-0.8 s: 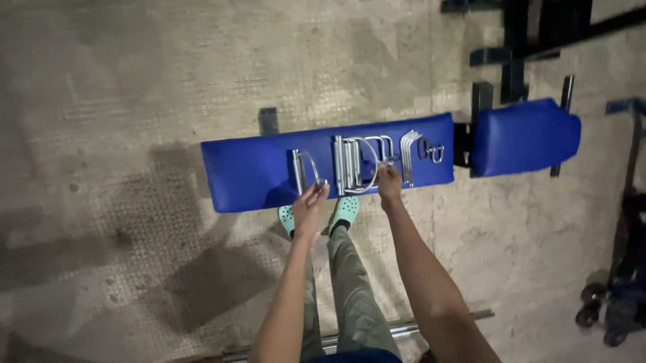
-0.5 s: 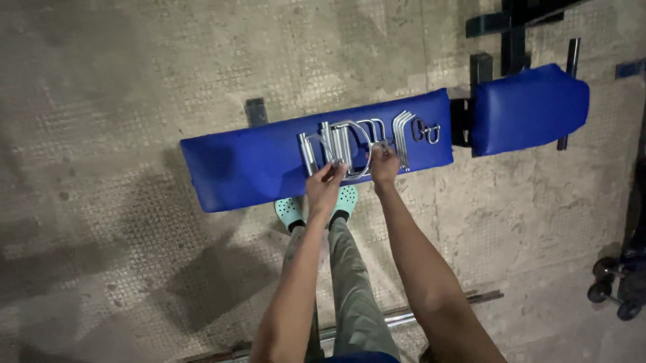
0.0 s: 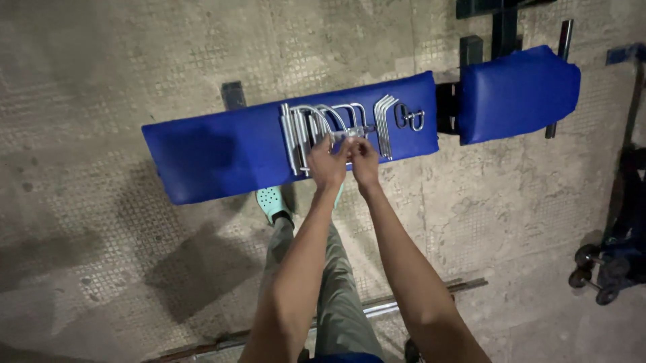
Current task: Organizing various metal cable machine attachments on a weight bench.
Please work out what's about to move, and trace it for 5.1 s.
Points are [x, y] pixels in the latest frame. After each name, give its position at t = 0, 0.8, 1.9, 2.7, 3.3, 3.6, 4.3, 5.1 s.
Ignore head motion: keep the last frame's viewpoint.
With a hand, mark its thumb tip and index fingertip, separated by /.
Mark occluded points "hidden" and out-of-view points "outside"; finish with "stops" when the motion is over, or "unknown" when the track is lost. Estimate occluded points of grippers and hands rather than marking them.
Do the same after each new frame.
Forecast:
chrome D-shaped cable handle: [307, 137] [306, 135] [305, 136] [302, 137] [298, 137] [298, 137] [293, 138] [313, 138]
chrome D-shaped cable handle: [320, 136] [321, 137] [321, 136] [320, 137] [313, 137] [312, 137] [333, 132] [333, 132]
left hand: [352, 137]/[334, 144] [315, 154]/[282, 131] [313, 161]/[281, 133] [304, 165]/[279, 138] [307, 161]/[274, 137] [303, 163]/[276, 137] [306, 160]/[271, 141] [307, 156]/[294, 134]
right hand: [353, 140]/[350, 139] [345, 150]/[364, 130] [338, 156]/[367, 130] [339, 156]/[349, 139] [337, 157]/[342, 146] [336, 156]/[342, 142] [342, 164]/[351, 149] [343, 150]/[350, 137]

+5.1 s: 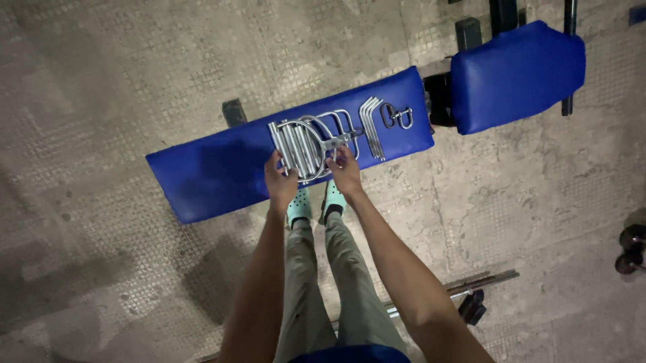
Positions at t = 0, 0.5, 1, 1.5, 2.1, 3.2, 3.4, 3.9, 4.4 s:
left hand: [294, 168]/[279, 148] [294, 166]/[270, 150] [285, 165]/[276, 157] [299, 167]/[276, 147] [306, 173]/[272, 156] outside/[612, 323] outside outside outside
right hand: [328, 159]/[335, 145] [331, 161]/[341, 147] [315, 164]/[322, 157] [318, 160]/[322, 153] [354, 175]/[361, 166] outside/[538, 357] outside outside outside

